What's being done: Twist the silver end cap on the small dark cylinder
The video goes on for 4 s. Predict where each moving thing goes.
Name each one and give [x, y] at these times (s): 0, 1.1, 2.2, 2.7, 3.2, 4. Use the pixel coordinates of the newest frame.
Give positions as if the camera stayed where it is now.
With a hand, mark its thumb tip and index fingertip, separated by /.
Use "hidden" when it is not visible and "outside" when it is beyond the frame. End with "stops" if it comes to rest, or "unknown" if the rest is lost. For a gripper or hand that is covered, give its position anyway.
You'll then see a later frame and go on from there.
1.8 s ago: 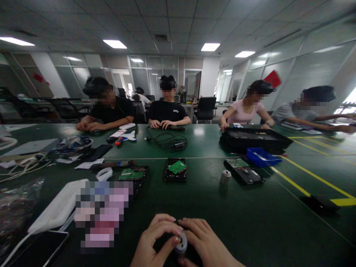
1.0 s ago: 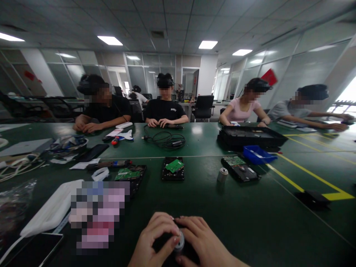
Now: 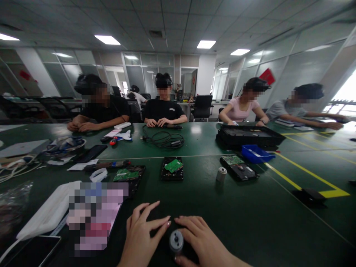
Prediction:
left hand: [166, 222]/[168, 215] [174, 237]/[179, 236] [177, 247]/[182, 233] [175, 245]/[180, 232] [176, 238]/[179, 236] [164, 221]/[165, 212]

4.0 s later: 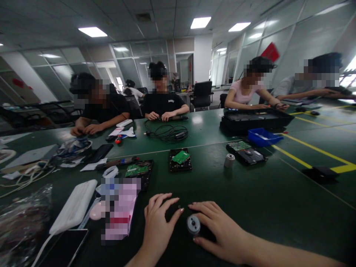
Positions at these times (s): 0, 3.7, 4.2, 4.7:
right hand: [198, 243]/[189, 220] [209, 207]/[208, 203] [208, 206]/[207, 203] [208, 205]/[206, 203]

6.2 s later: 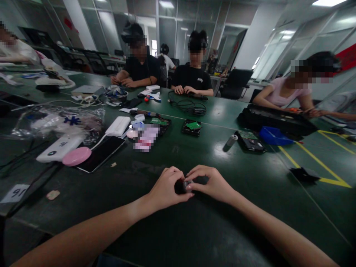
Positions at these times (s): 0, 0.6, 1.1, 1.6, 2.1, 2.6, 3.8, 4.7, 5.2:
right hand: [187, 188]/[186, 182] [201, 176]/[199, 172] [196, 176]/[194, 173] [184, 190]/[187, 183] [186, 185]/[185, 184] [185, 186]/[184, 186] [193, 177]/[189, 173] [195, 174]/[201, 174] [193, 182]/[187, 181]

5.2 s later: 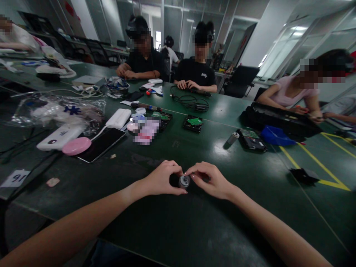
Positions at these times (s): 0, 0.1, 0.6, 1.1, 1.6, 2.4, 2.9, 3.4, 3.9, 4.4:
right hand: [192, 177]/[186, 175] [192, 177]/[185, 178] [186, 182]/[183, 178] [185, 180]/[183, 179] [195, 168]/[195, 168] [193, 170]/[192, 169] [189, 178]/[185, 176] [190, 180]/[182, 173] [186, 182]/[182, 177] [189, 183]/[182, 176]

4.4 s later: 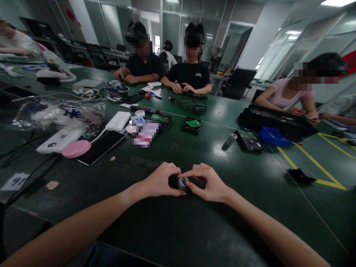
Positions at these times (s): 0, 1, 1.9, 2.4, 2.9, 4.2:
right hand: [187, 184]/[180, 177] [187, 184]/[182, 180] [194, 173]/[191, 165] [190, 171]/[187, 169] [185, 180]/[182, 178] [187, 178]/[184, 176]

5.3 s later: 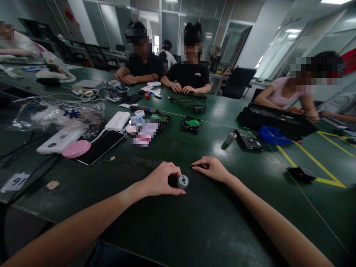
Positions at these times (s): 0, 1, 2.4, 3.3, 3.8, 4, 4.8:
right hand: [194, 168]/[192, 164] [184, 179]/[188, 181] [193, 164]/[193, 162] [185, 180]/[183, 175] [188, 170]/[188, 163] [183, 181]/[182, 169] [194, 166]/[193, 162]

